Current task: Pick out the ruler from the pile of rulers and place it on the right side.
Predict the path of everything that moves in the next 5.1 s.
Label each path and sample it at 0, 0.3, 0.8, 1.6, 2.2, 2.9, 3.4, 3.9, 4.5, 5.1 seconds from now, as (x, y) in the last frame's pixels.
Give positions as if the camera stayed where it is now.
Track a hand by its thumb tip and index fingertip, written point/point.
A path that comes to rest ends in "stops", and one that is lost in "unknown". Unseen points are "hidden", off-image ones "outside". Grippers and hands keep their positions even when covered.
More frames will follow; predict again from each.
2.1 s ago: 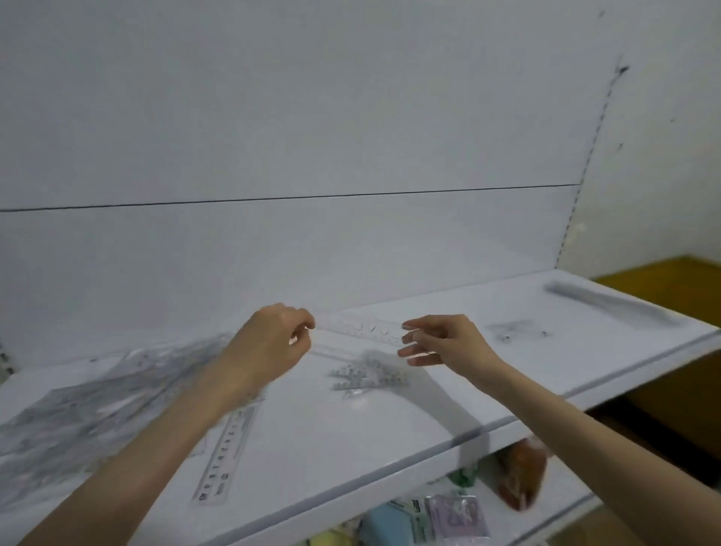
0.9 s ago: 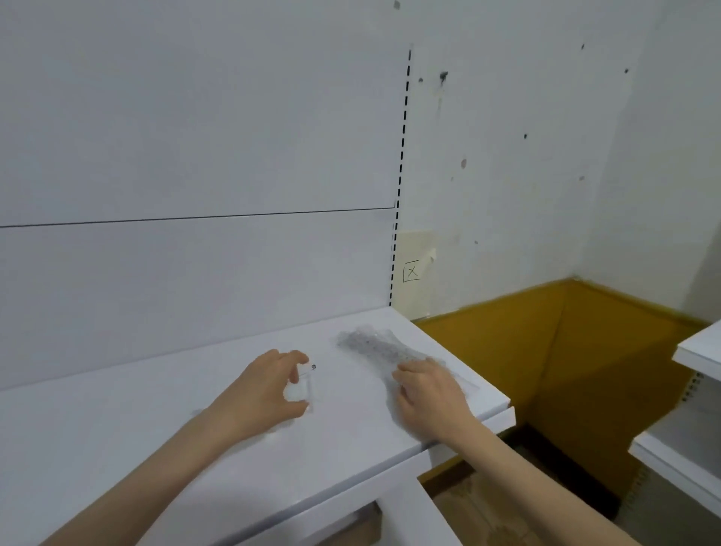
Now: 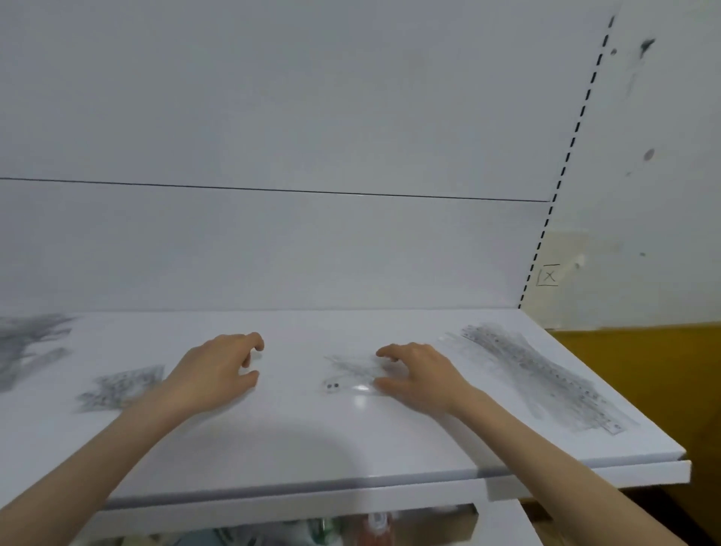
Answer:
clear plastic set square: hidden hidden hidden hidden outside outside (146, 303) (354, 366) hidden hidden
clear plastic set square: hidden hidden hidden hidden outside outside (23, 345) (215, 357) (285, 375) hidden
left hand: (262, 362)/(266, 340) (208, 372)/(215, 350) outside outside outside outside (2, 362)/outside (205, 374)/(210, 338) (285, 385)/(292, 338) outside
right hand: (376, 377)/(378, 352) (353, 358)/(362, 346) (146, 390)/(146, 372) outside outside outside (161, 320)/(148, 319) (381, 363)/(374, 361) (301, 368)/(295, 353) (171, 359)/(160, 357)

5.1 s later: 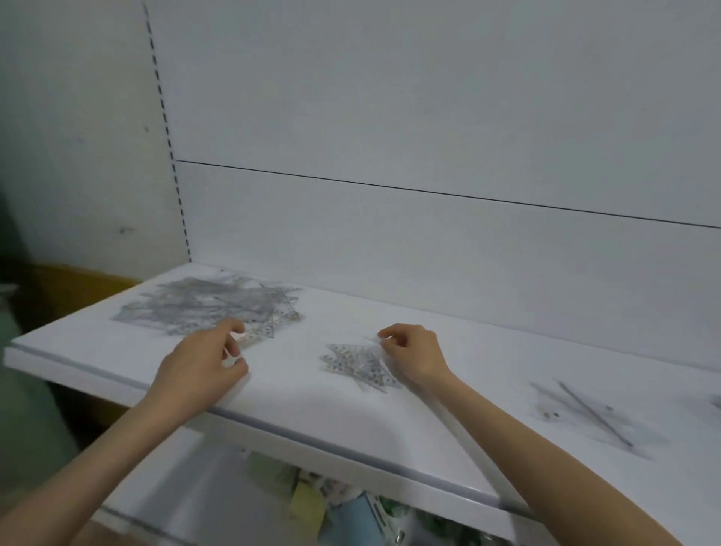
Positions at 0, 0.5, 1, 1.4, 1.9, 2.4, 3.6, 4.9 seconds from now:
clear numbered set square: hidden hidden hidden hidden (244, 275) (246, 276) (342, 342) hidden
left hand: (248, 355)/(246, 327) (158, 343)/(155, 336) (144, 306)/(148, 304) (213, 319)/(228, 299) (214, 306)/(224, 292) (201, 286)/(206, 265) (325, 349)/(345, 324) (481, 363)/(487, 351)
right hand: (390, 343)/(378, 339) (303, 308)/(301, 300) (241, 311)/(245, 314) (221, 330)/(248, 312) (251, 271)/(262, 284) (266, 256)/(263, 274) (335, 361)/(350, 327) (605, 374)/(593, 370)

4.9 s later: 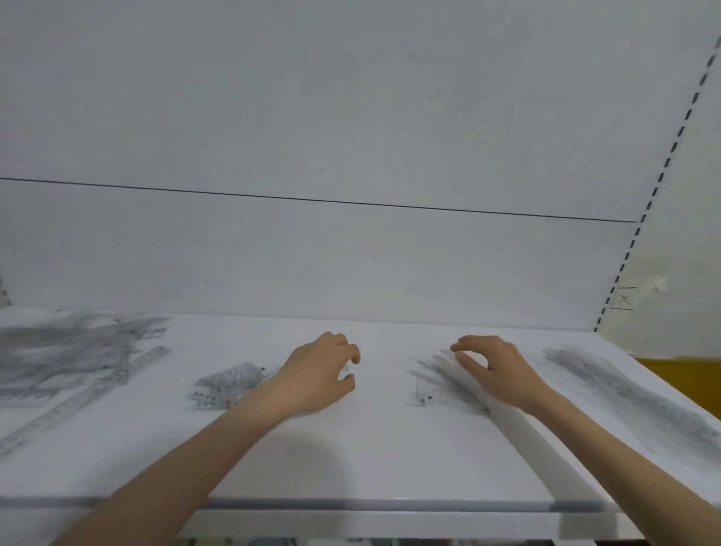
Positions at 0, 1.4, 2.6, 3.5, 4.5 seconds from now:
clear straight ruler: hidden hidden (193, 319) (680, 388) hidden
clear plastic set square: hidden hidden (133, 330) (551, 391) (486, 381)
left hand: (355, 365)/(361, 351) outside (129, 367)/(119, 339) (569, 424)/(553, 378) (512, 408)/(505, 354)
right hand: (459, 351)/(451, 349) (77, 355)/(71, 355) (253, 347)/(246, 339) (710, 424)/(693, 399) (510, 385)/(495, 376)

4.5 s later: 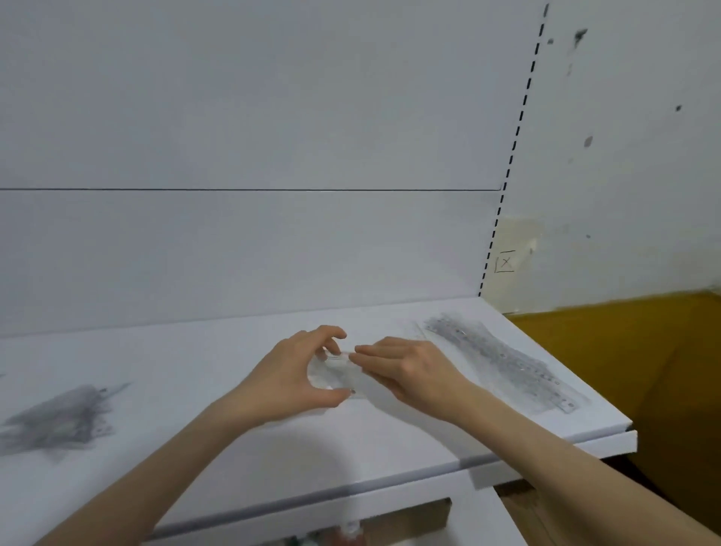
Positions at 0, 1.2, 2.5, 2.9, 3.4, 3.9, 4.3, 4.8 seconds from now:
clear numbered set square: hidden hidden hidden hidden outside outside (105, 438) (330, 403)
small clear set square: hidden hidden hidden hidden outside outside outside (214, 410)
left hand: (353, 396)/(353, 340) outside outside outside outside outside outside (204, 446)/(225, 375)
right hand: (367, 368)/(354, 361) (77, 422)/(47, 412) outside outside outside outside (125, 456)/(122, 446) (367, 417)/(355, 415)

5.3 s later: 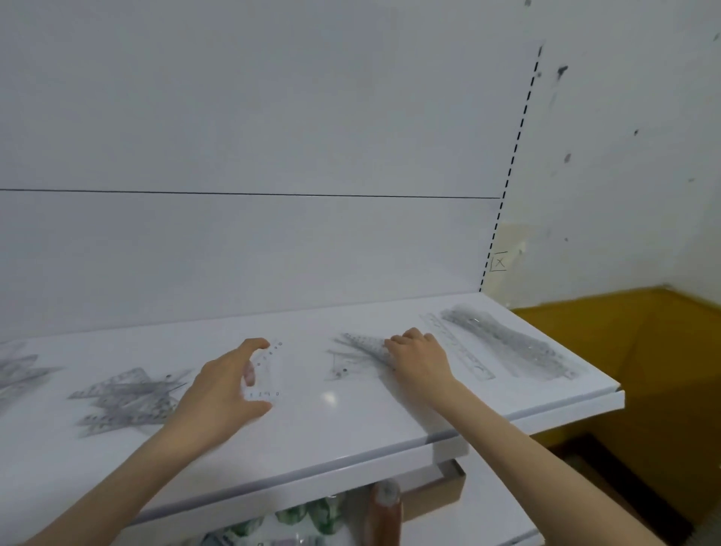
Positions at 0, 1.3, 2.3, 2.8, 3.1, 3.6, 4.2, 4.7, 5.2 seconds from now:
clear numbered set square: hidden hidden hidden outside outside outside (100, 365) (400, 399) (369, 344)
clear plastic set square: hidden hidden hidden hidden outside outside (80, 355) (332, 346) (312, 355)
left hand: (270, 399)/(271, 345) outside outside outside outside outside (13, 332)/(35, 330) (301, 357)/(322, 331) (304, 372)/(302, 352)
right hand: (404, 360)/(397, 356) (106, 352)/(98, 347) outside outside outside outside (104, 366)/(94, 369) (408, 421)/(399, 374) (368, 359)/(367, 331)

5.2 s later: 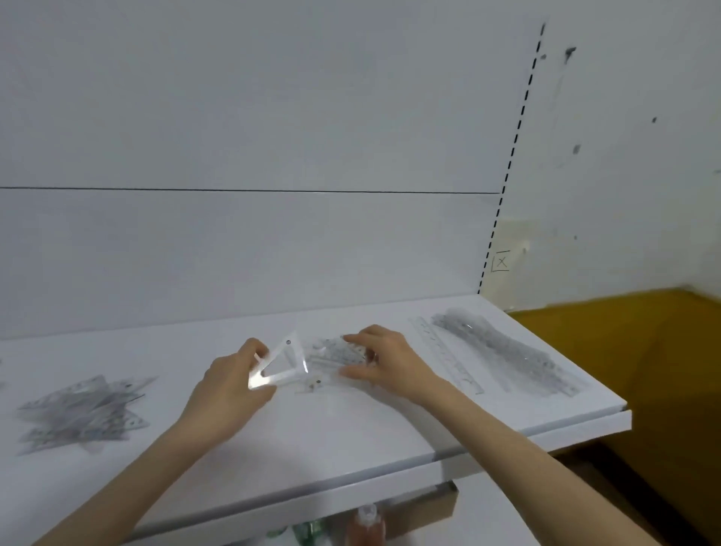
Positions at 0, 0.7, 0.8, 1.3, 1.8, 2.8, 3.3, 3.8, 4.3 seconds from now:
clear plastic set square: (282, 364) (291, 374) (316, 374) hidden hidden hidden hidden hidden hidden
clear plastic set square: hidden hidden hidden hidden hidden hidden outside outside (238, 464)
clear plastic set square: hidden hidden hidden hidden hidden hidden outside outside (91, 418)
left hand: (269, 383)/(267, 362) (279, 383)/(278, 352) (248, 384)/(244, 343) (110, 429)/(116, 389) outside outside outside outside (83, 439)/(80, 414)
right hand: (341, 370)/(344, 338) (321, 371)/(313, 336) (331, 360)/(334, 337) (256, 358)/(263, 364) outside/(3, 389) outside outside outside (273, 490)/(268, 469)

